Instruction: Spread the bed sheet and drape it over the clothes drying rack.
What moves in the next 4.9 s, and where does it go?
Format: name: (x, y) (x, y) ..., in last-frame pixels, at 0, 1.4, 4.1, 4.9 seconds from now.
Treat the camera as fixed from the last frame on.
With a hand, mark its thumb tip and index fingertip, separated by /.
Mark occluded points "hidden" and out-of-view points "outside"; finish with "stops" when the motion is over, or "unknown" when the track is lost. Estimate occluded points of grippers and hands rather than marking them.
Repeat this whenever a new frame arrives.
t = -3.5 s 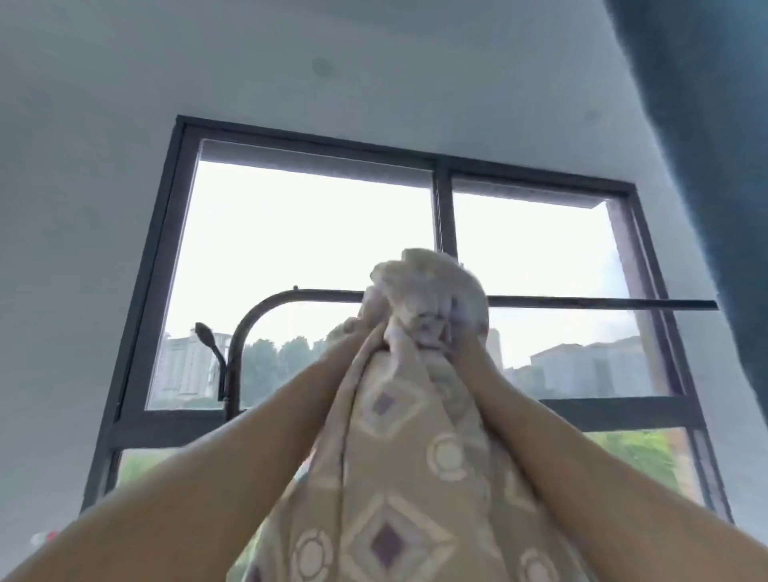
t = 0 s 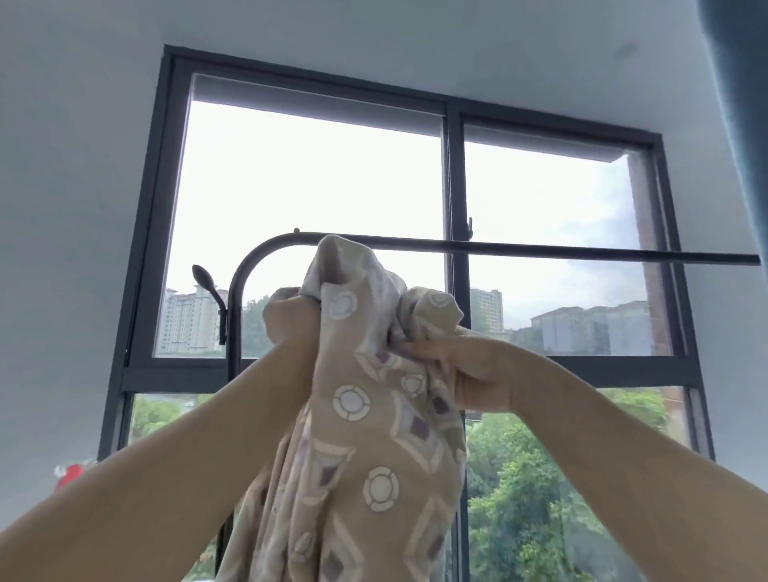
beige patterned bed sheet: (364, 432) (449, 447) (374, 505) (397, 482)
left hand: (306, 303)/(315, 301) (398, 404)/(395, 406) (369, 312)/(360, 311) unknown
right hand: (391, 348)/(381, 350) (455, 268)/(447, 268) (447, 333)/(451, 348) (356, 334)/(386, 321)

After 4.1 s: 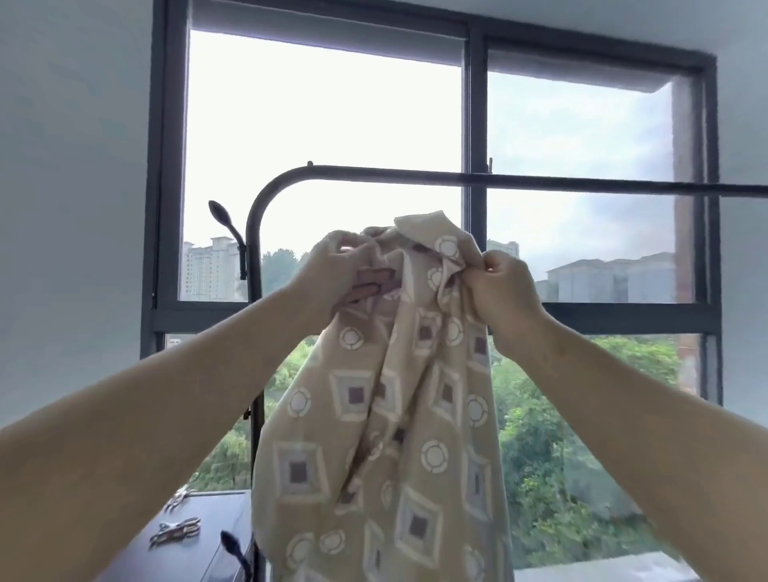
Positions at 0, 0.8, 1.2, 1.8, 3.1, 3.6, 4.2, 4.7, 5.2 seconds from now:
beige patterned bed sheet: (390, 420) (411, 395) (426, 378) (405, 365) (398, 367) (394, 361) (441, 402) (433, 358) (379, 342)
right hand: (462, 266)/(465, 279) (372, 258)/(401, 249) (438, 208)/(427, 215) (437, 293)/(444, 293) (431, 252)/(433, 268) (442, 325)/(439, 341) (410, 246)/(425, 249) (454, 203)/(443, 217) (419, 343)/(424, 340)

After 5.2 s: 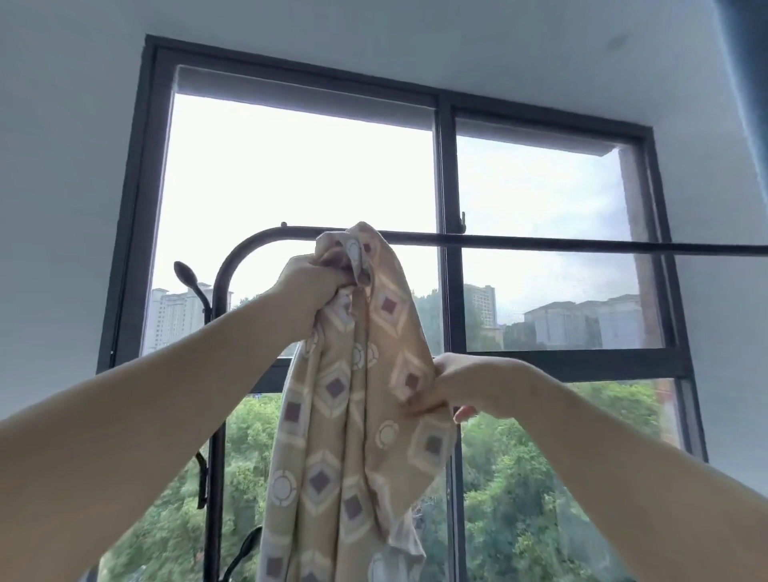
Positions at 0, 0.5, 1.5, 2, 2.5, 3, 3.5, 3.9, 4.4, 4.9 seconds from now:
beige patterned bed sheet: (354, 414) (396, 437) (399, 417) (324, 425) (372, 436) (343, 449) (379, 413) (357, 443) (299, 468) (361, 547)
left hand: (362, 282)/(356, 277) (439, 336)/(420, 330) (398, 305)/(406, 304) (365, 275)/(364, 280) (386, 301)/(389, 314) (367, 317)/(365, 319) (354, 275)/(362, 283) (379, 323)/(384, 322) (333, 319)/(327, 311) (348, 433)/(355, 426)
right hand: (397, 413)/(403, 409) (430, 262)/(428, 268) (423, 236)/(421, 254) (376, 373)/(385, 374) (400, 226)/(396, 256) (372, 365)/(380, 373) (428, 204)/(424, 222) (371, 289)/(383, 301) (354, 488)/(353, 491) (413, 338)/(412, 360)

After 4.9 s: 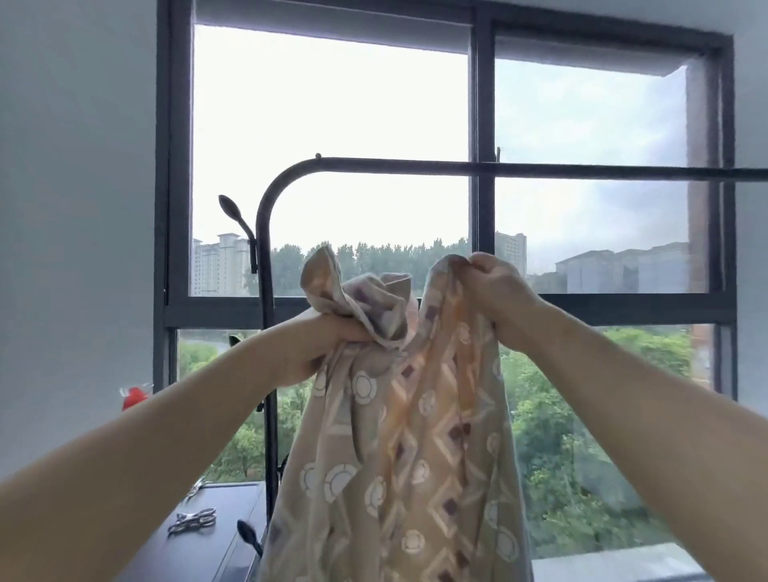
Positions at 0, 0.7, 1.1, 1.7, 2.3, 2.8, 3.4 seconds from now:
beige patterned bed sheet: (400, 432) (360, 382) (404, 237) (402, 261) (380, 293) (388, 297) (369, 346)
left hand: (387, 342)/(394, 335) (388, 274)/(384, 264) (352, 48)/(344, 30) (379, 172)/(386, 151) (382, 172)/(383, 152) (370, 198)/(372, 188) (391, 245)/(397, 235)
right hand: (447, 262)/(446, 282) (410, 403)/(403, 406) (512, 47)/(493, 40) (472, 111)/(451, 109) (409, 183)/(412, 157) (469, 186)/(465, 198) (423, 286)/(434, 282)

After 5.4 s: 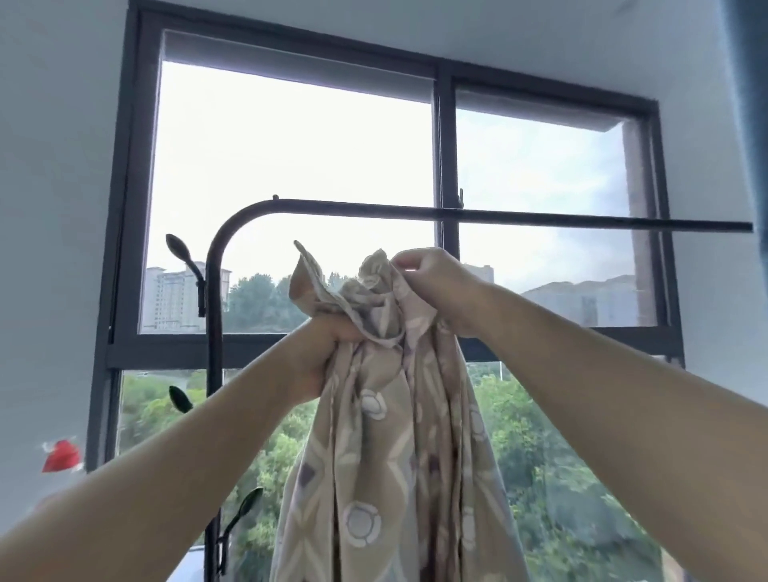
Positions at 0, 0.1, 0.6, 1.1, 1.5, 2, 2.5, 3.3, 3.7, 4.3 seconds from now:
beige patterned bed sheet: (390, 438) (383, 439) (332, 418) (373, 428) (358, 429) (308, 425) (296, 430) (377, 419) (353, 409) (399, 386)
left hand: (385, 350)/(396, 337) (391, 346)/(397, 335) (332, 295)/(313, 283) (313, 314)/(304, 292) (350, 350)/(364, 342) (312, 316)/(311, 294) (294, 316)/(298, 300) (369, 347)/(391, 338) (344, 317)/(358, 309) (333, 299)/(341, 279)
right hand: (369, 262)/(377, 290) (373, 266)/(379, 293) (431, 423)/(436, 428) (396, 276)/(403, 303) (368, 285)/(382, 303) (363, 381)/(375, 395) (388, 400)/(391, 399) (382, 276)/(376, 274) (430, 428)/(442, 424) (508, 246)/(497, 248)

